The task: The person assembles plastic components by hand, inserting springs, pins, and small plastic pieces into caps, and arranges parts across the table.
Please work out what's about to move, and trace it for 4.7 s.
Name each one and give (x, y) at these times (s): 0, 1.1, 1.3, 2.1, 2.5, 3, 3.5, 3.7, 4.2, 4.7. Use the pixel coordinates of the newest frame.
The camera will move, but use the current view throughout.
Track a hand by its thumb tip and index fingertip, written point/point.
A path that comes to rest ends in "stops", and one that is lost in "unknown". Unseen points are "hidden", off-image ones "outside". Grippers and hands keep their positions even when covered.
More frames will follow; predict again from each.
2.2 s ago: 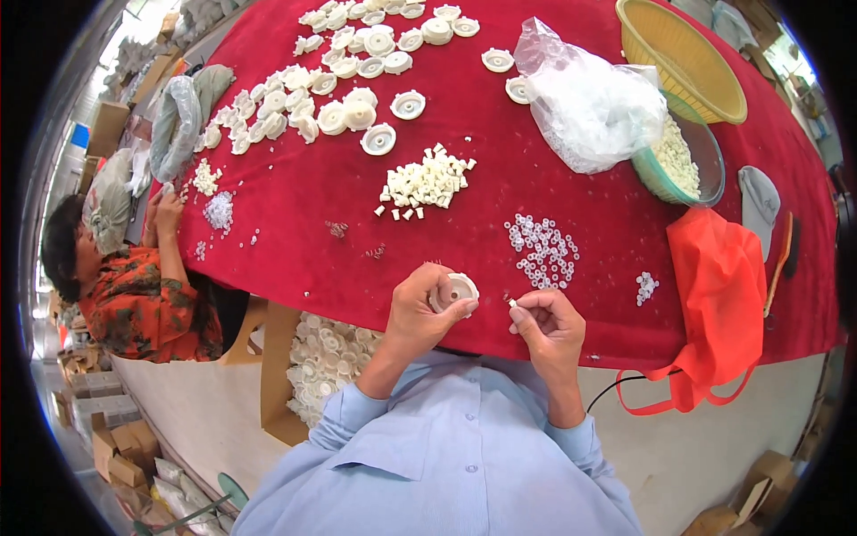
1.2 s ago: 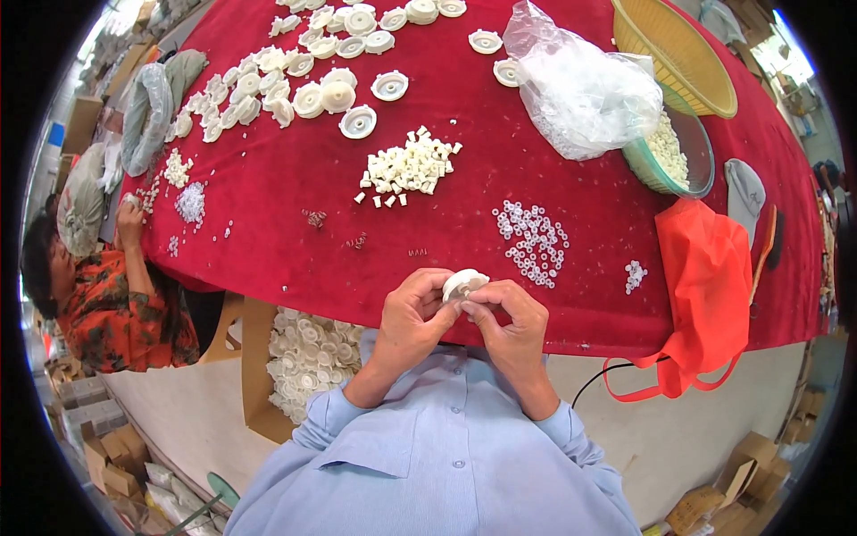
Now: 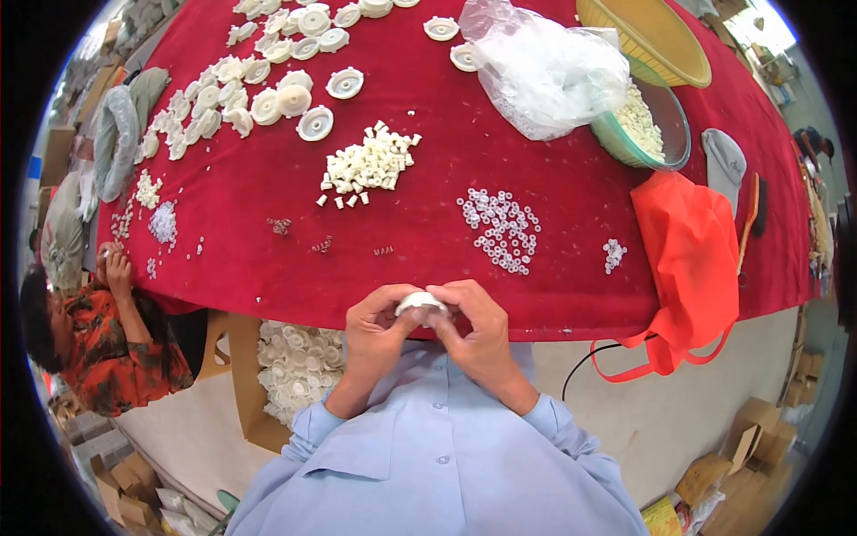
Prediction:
white plastic cap: (420, 304) (414, 355) (412, 362) (385, 362) (383, 361) (380, 364) hidden hidden hidden hidden
small metal spring: (383, 251) (383, 251) (383, 251) (383, 251) (383, 251) (383, 251) (383, 251) (383, 251) (389, 257) (396, 263)
left hand: (422, 311)/(420, 290) (395, 346)/(409, 342) (393, 352)/(404, 349) (390, 346)/(379, 338) (388, 346)/(376, 342) (384, 349)/(372, 346) (290, 363)/(281, 348) (299, 336)/(287, 325) (393, 269)/(380, 247) (391, 269)/(386, 265)
right hand: (433, 314)/(433, 289) (431, 329)/(427, 322) (419, 341)/(412, 333) (399, 378)/(388, 341) (399, 374)/(390, 346) (394, 365)/(389, 349) (399, 311)/(396, 301) (412, 255)/(412, 246) (377, 205)/(380, 193) (418, 260)/(418, 245)

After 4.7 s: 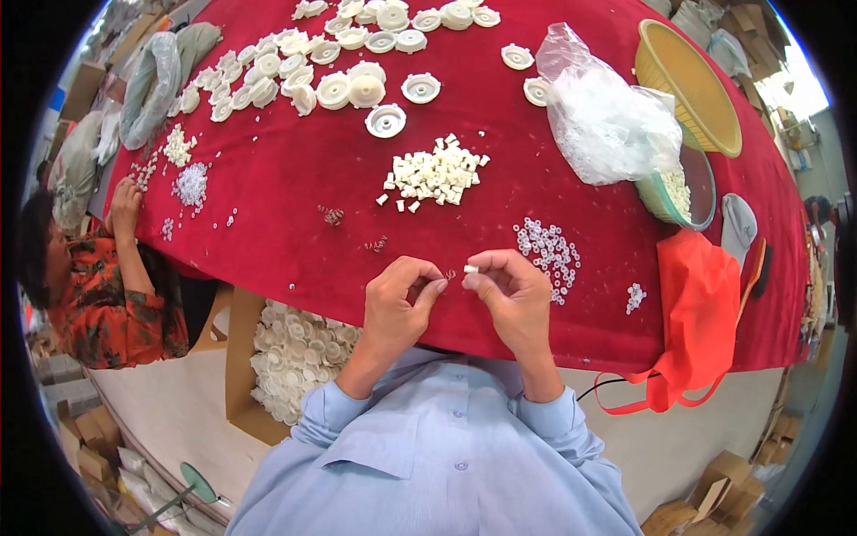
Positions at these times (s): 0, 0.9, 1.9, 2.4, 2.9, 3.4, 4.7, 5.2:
white plastic cap: (386, 121) (386, 121) (380, 120) (428, 194) (473, 295) (478, 305) (478, 313) (475, 300)
small cream plastic pin: (471, 269) (467, 310) (492, 294) (507, 296) (474, 304) hidden hidden (472, 309)
small metal spring: (449, 275) (462, 309) (490, 286) (506, 289) hidden hidden hidden hidden
left hand: (439, 280)/(436, 275) (456, 294)/(460, 304) (364, 121)/(347, 123) (420, 189)/(412, 173) (463, 299)/(462, 280) (460, 317)/(462, 292) (463, 325)/(470, 302) (459, 310)/(468, 293)
right hand: (469, 275)/(472, 261) (464, 317)/(471, 303) (493, 300)/(494, 291) (506, 305)/(511, 297) (474, 309)/(483, 302) (476, 311)/(495, 286) (468, 320)/(479, 297) (470, 316)/(483, 306)

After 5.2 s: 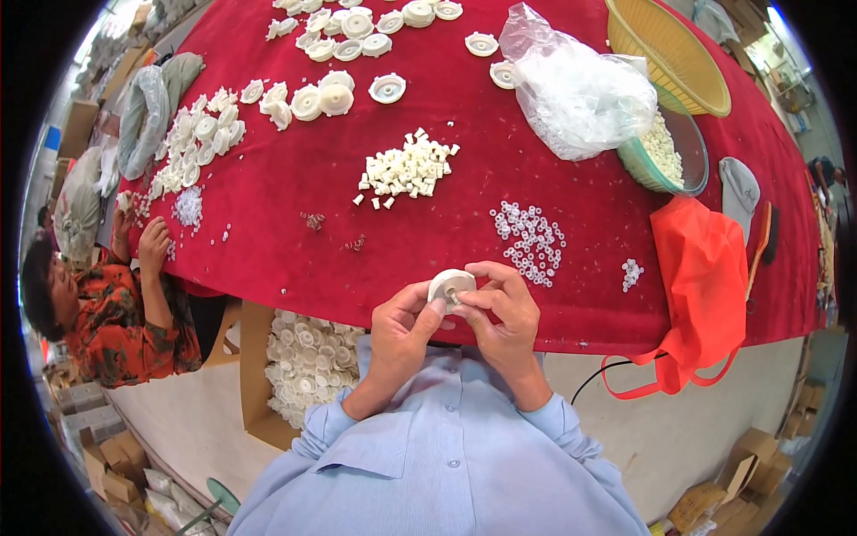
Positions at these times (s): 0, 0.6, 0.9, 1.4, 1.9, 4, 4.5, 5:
white plastic cap: (451, 288) (454, 287) (458, 298) (450, 306) (424, 300) (398, 358) (394, 355) (393, 352)
left hand: (438, 300)/(449, 283) (443, 302)/(449, 279) (447, 315)/(453, 289) (448, 318)/(447, 290) (425, 297)/(424, 280) (423, 353)/(396, 326) (419, 350)/(392, 328) (418, 347)/(378, 330)
right hand: (452, 305)/(462, 294) (454, 302)/(462, 292) (456, 307)/(472, 288) (452, 309)/(459, 289) (513, 251)/(514, 246) (412, 385)/(416, 291) (407, 376)/(424, 284) (403, 378)/(431, 280)

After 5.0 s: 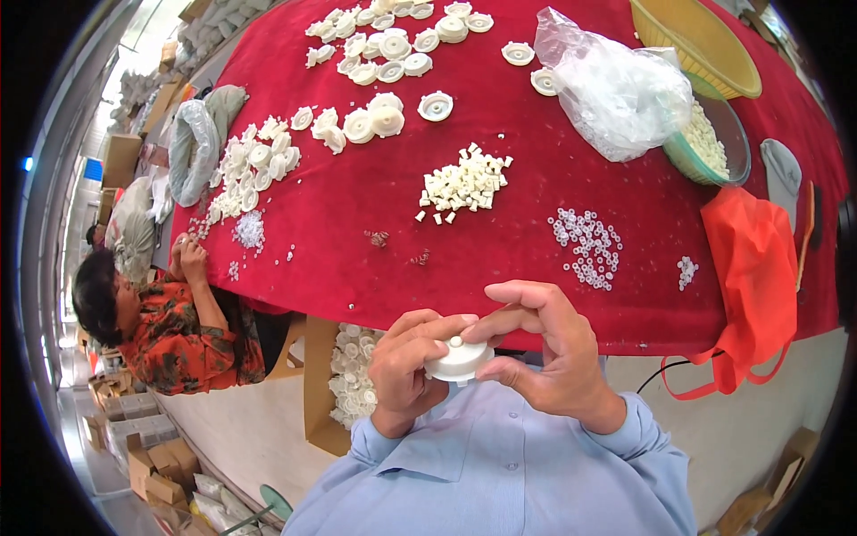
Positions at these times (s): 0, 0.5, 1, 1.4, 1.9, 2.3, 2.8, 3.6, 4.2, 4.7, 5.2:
pile of white plastic caps: (391, 43) (391, 43) (391, 43) (391, 43) (391, 43) (391, 43) (391, 43) (391, 43) (391, 43) (391, 43) (392, 74)
left hand: (481, 354)/(444, 337) (453, 358)/(449, 346) (350, 370)/(338, 374) (351, 315)/(346, 315) (382, 244)/(371, 223) (402, 251)/(397, 242) (418, 240)/(401, 216) (435, 209)/(419, 183) (391, 148)/(374, 118) (325, 69)/(312, 55) (339, 15)/(337, 18)
right hand: (468, 382)/(493, 289) (468, 362)/(476, 310) (474, 358)/(466, 338) (589, 295)/(582, 273) (517, 299)/(508, 279) (433, 262)/(425, 248) (504, 226)/(499, 210) (522, 117)/(526, 91) (439, 112)/(439, 92) (413, 6)/outside (385, 15)/outside

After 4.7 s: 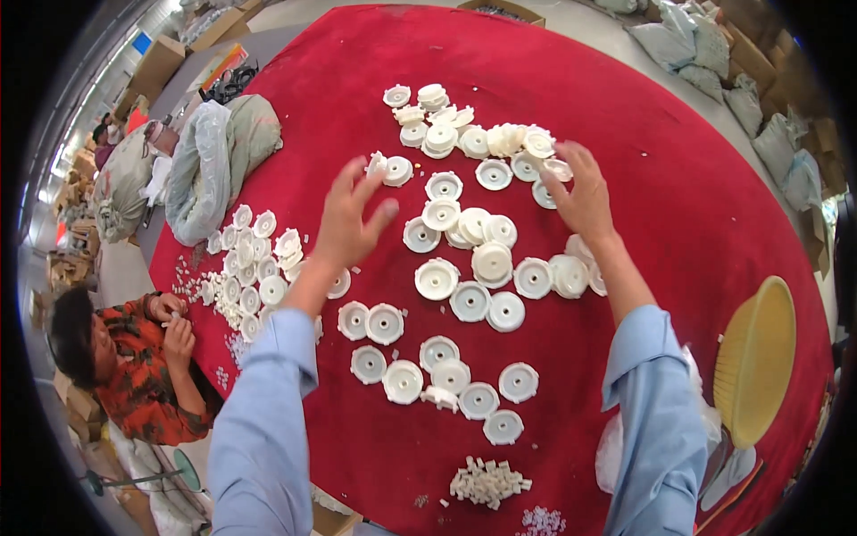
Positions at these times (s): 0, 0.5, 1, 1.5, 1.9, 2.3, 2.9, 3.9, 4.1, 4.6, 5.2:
white plastic cap: hidden hidden hidden hidden hidden hidden hidden hidden hidden (574, 464) (409, 534)
pile of white plastic caps: (471, 221) (468, 234) (440, 274) (454, 320) (449, 334) (447, 338) (457, 357) (447, 322) stops
left hand: (392, 205)/(382, 171) (442, 85)/(436, 81) (411, 212)/(425, 182) (380, 149)/(386, 119) (422, 171)/(420, 154) (494, 276)/(501, 244) (468, 357)/(488, 333) (384, 494)/(381, 492) (391, 492)/(389, 492) (392, 492)/(389, 492) outside/(415, 528)
right hand: (546, 172)/(557, 146) (502, 143)/(515, 112) (456, 233)/(461, 181) (577, 228)/(579, 200) (540, 336)/(536, 301) (512, 296)/(517, 258) (560, 393)/(565, 358) (560, 414)/(580, 398) (563, 420)/(583, 399) (560, 476)/(590, 446) outside

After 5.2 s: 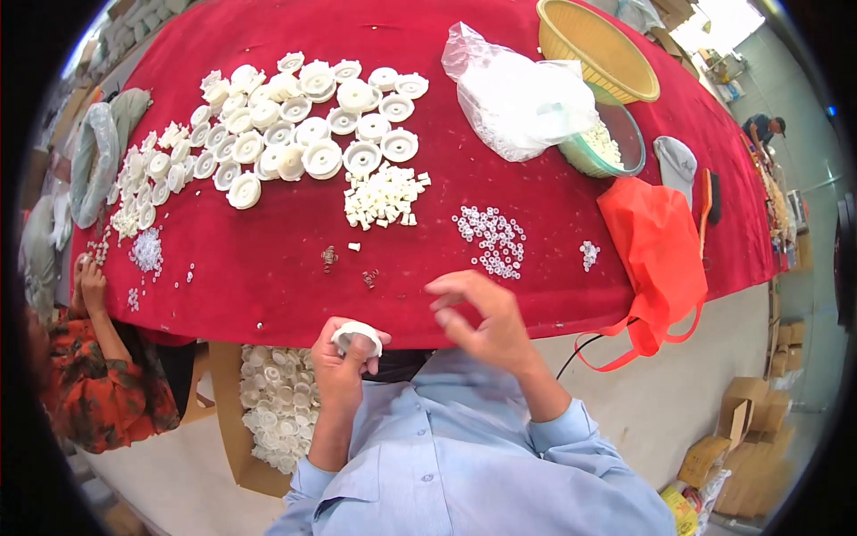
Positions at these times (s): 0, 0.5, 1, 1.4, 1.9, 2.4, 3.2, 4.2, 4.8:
white plastic cap: (356, 339) (354, 324) (344, 307) (353, 315) (349, 325) (356, 304) (358, 303) (367, 323) (368, 318)
left hand: (363, 331)/(361, 332) (349, 318)/(356, 320) (346, 311)/(346, 302) (351, 308)/(352, 304) (344, 307)/(349, 298) (368, 287)/(362, 272) (367, 284)/(362, 275) (354, 277)/(375, 294) (374, 288)/(375, 289)
right hand: (447, 318)/(436, 291) (426, 271)/(422, 259) (370, 247)/(376, 241) (433, 284)/(431, 276) (386, 279)/(381, 263) (381, 277)/(381, 270) (384, 281)/(385, 271) (384, 278)/(385, 267) (408, 270)/(397, 263)

